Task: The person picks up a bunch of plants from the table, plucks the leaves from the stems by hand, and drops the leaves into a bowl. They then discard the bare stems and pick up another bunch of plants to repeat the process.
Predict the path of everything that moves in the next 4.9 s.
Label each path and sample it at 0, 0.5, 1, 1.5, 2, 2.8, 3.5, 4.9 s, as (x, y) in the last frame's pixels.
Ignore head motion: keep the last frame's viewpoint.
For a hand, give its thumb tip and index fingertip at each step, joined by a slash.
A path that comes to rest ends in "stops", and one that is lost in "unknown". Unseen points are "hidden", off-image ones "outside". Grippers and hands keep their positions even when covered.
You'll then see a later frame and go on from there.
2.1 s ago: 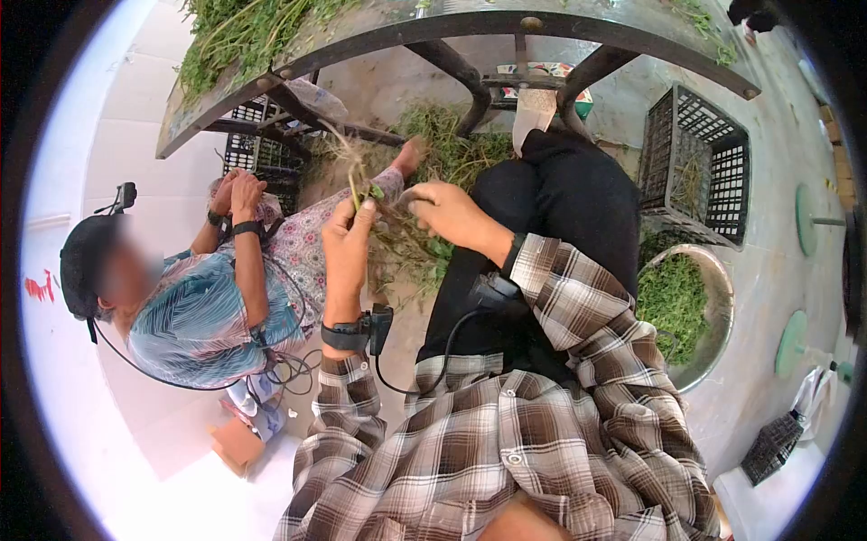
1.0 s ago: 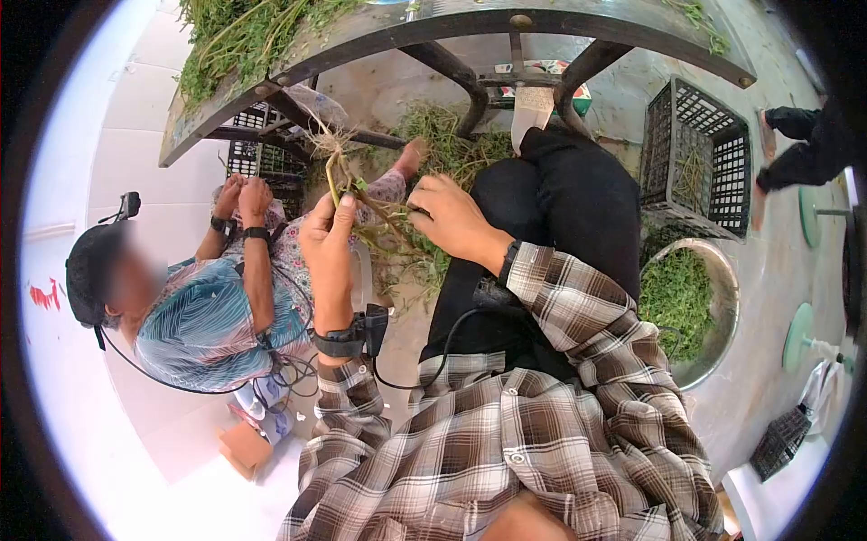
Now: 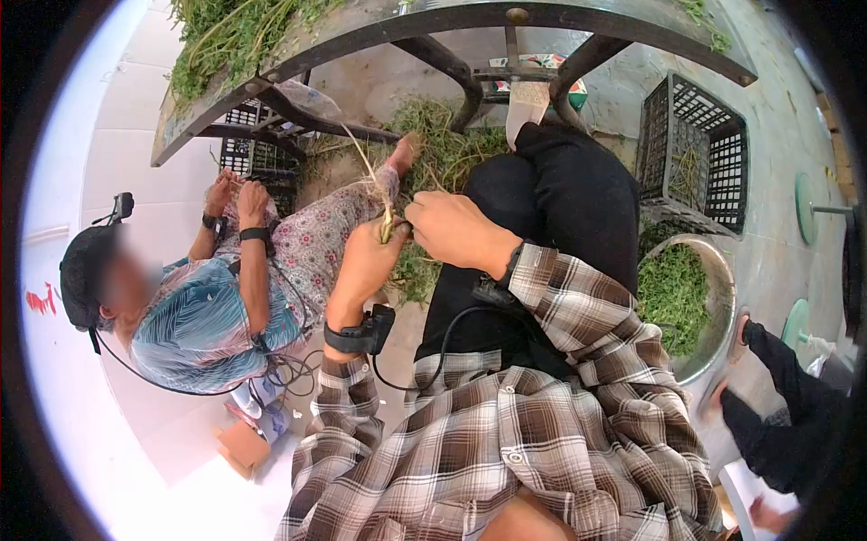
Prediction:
leafy green plant with roots: (387, 223) (373, 236) (368, 232) (349, 228) (366, 229) (347, 234) (341, 235) (352, 240)
left hand: (405, 229)/(403, 233) (354, 210)/(363, 216) (337, 198)/(348, 201) (380, 214)/(386, 200) (394, 235)/(389, 226) (327, 213)/(336, 212) (312, 202)/(323, 203) (341, 215)/(351, 220)
right hand: (417, 230)/(421, 223) (429, 178)/(415, 182) (400, 244)/(402, 225) (400, 232)/(408, 232) (410, 233)/(412, 227) (424, 165)/(427, 183) (401, 253)/(397, 238) (401, 240)/(391, 222)

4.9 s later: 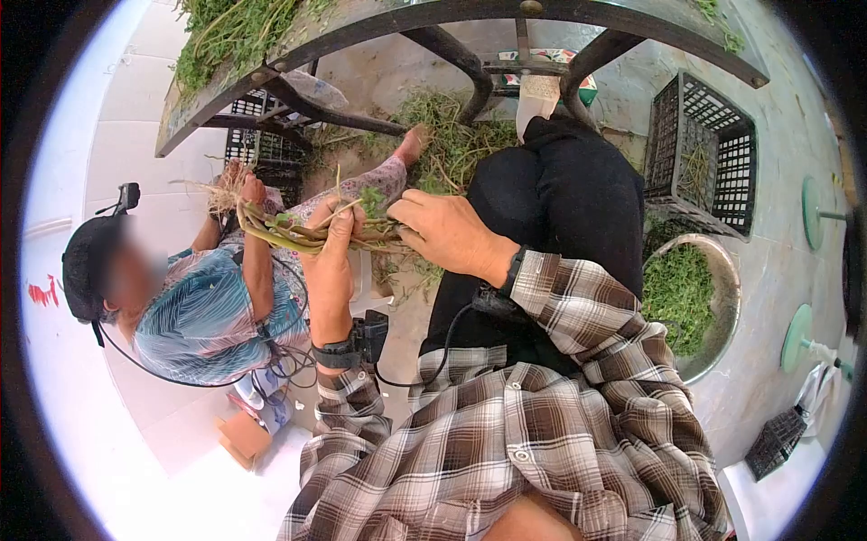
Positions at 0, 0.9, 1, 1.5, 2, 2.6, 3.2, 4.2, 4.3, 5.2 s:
leafy green plant with roots: (358, 233) (338, 231) (337, 231) (336, 229) (334, 228) (338, 217) (342, 210) (284, 279) (277, 294) (273, 323)
left hand: (347, 207)/(357, 212) (280, 217)/(288, 215) (275, 215)/(286, 214) (278, 212)/(287, 208) (275, 213)/(283, 209) (258, 227)/(265, 217) (263, 212)/(272, 201) (210, 307)/(216, 300) (195, 330)/(204, 324) (177, 350)/(184, 341)
right hand: (407, 233)/(397, 214) (430, 155)/(419, 159) (421, 164)/(414, 167) (404, 227)/(394, 208) (409, 229)/(405, 215) (497, 124)/(483, 119) (742, 296)/(756, 285) (669, 239)/(649, 219) (673, 251)/(653, 231) (674, 300)/(656, 283)

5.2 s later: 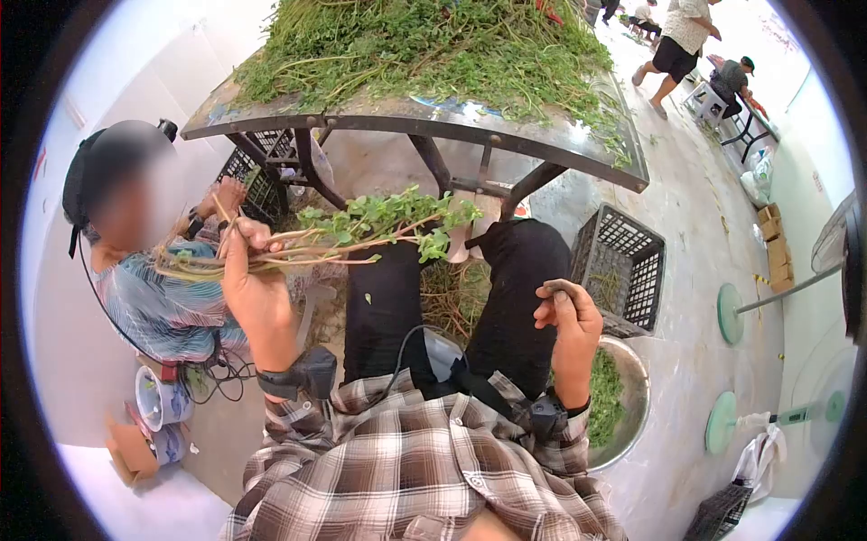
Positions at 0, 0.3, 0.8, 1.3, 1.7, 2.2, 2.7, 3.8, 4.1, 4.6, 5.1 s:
leafy green plant with roots: (322, 246) (346, 237) (366, 209) (434, 208) (435, 210) (449, 213) (453, 215) (453, 229) (452, 226) (452, 224) (458, 233)
left hand: (233, 230)/(244, 227) (266, 207)/(282, 210) (305, 178)/(315, 178) (413, 163)/(428, 178) (429, 182)/(444, 198) (448, 195)/(454, 202) (443, 194)/(454, 199) (466, 200)/(461, 214) (463, 201)/(456, 214) (459, 202)/(454, 214) (469, 205)/(465, 220)
right hand: (562, 293)/(550, 285) (535, 297)/(519, 290) (461, 242)/(457, 231) (550, 234)/(543, 229) (455, 230)/(458, 211) (460, 232)/(462, 221) (473, 227)/(475, 219) (493, 225)/(483, 230) (489, 235)/(484, 240) (488, 238)/(484, 242) (500, 239)/(497, 243)

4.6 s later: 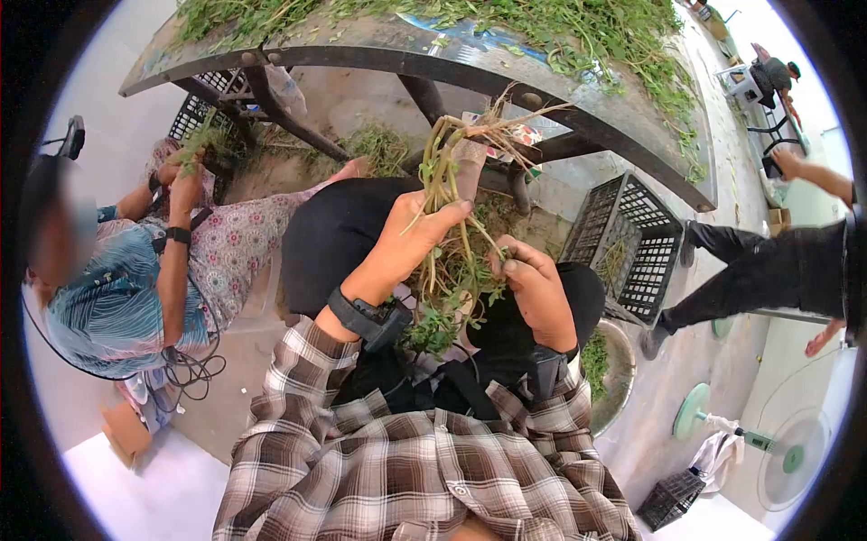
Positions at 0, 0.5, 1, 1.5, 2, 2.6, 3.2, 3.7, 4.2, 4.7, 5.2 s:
leafy green plant with roots: (454, 237) (461, 240) (453, 235) (461, 246) (463, 249) (462, 239) (472, 246) (456, 239) (472, 242) (480, 240) (465, 245)
left hand: (468, 207)/(458, 220) (483, 215)/(474, 232) (468, 207)/(459, 225) (478, 218)/(460, 239) (477, 213)/(465, 237) (477, 215)/(475, 225) (482, 219)/(479, 226) (461, 194)/(463, 208) (482, 214)/(479, 224) (490, 219)/(488, 230) (463, 190)/(462, 208)
right hand: (506, 263)/(498, 266) (518, 245)/(513, 249) (498, 249)/(482, 248) (480, 258)/(473, 255) (522, 245)/(517, 247) (468, 254)/(457, 256) (499, 274)/(489, 288) (498, 315)/(486, 324) (473, 271)/(469, 282) (471, 261)/(470, 268) (549, 315)/(547, 318)

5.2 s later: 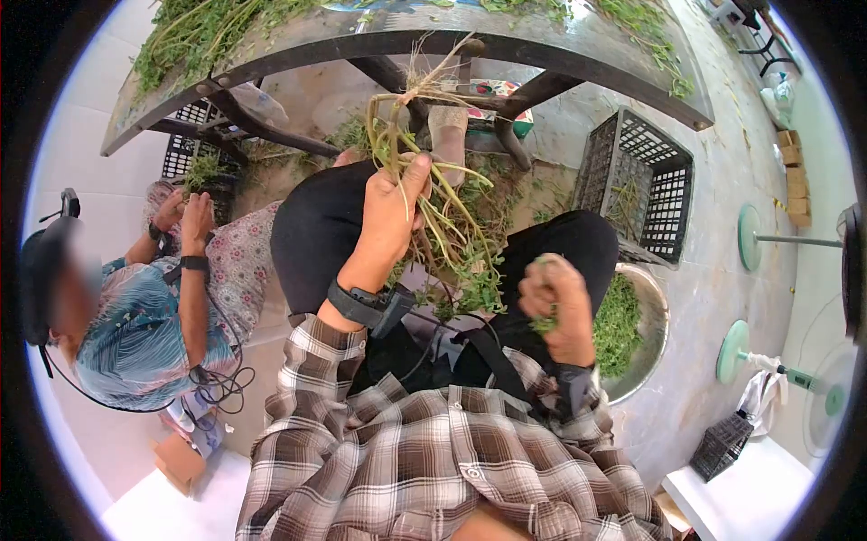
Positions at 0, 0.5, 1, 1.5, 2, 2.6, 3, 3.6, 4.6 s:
left hand: (423, 155)/(429, 173) (422, 151)/(428, 173) (430, 153)/(437, 175) (406, 146)/(420, 159) (412, 147)/(421, 165) (417, 150)/(425, 171) (397, 142)/(409, 161) (413, 150)/(431, 158) (401, 145)/(413, 158)
right hand: (548, 268)/(546, 271) (658, 308)/(663, 299) (476, 253)/(474, 242) (527, 243)/(518, 242) (528, 242)/(515, 235) (491, 231)/(484, 235) (493, 270)/(480, 278) (463, 226)/(454, 228) (492, 247)/(461, 254)

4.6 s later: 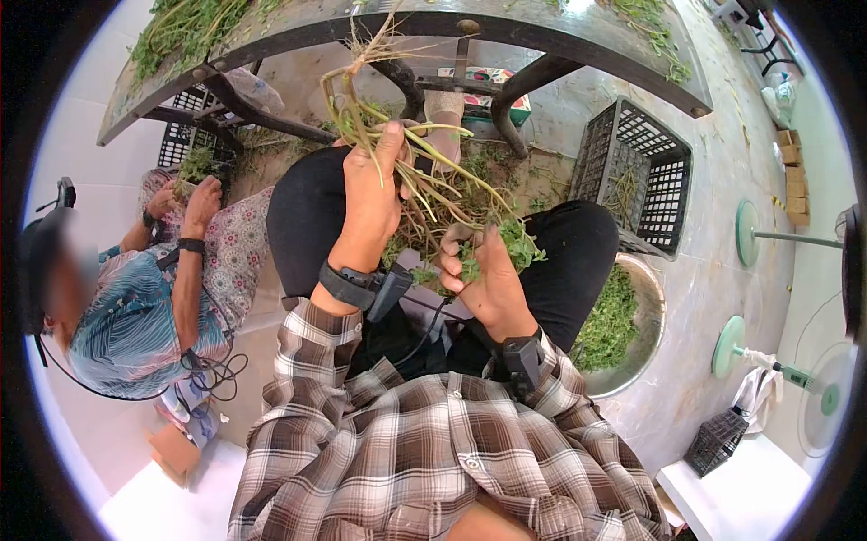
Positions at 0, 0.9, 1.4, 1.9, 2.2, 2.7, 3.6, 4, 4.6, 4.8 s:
left hand: (395, 122)/(407, 136) (384, 123)/(398, 137) (373, 119)/(386, 131) (382, 121)/(396, 133) (385, 122)/(401, 130) (369, 117)/(385, 128) (389, 122)/(400, 135) (378, 120)/(393, 128) (388, 122)/(398, 136) (391, 121)/(407, 132)
right hand: (486, 227)/(455, 234) (457, 276)/(454, 275) (546, 258)/(523, 269) (487, 245)/(489, 230) (482, 246)/(483, 236) (609, 258)/(607, 252) (512, 215)/(509, 207) (551, 208)/(543, 204) (494, 228)/(475, 222) (504, 236)/(474, 233)

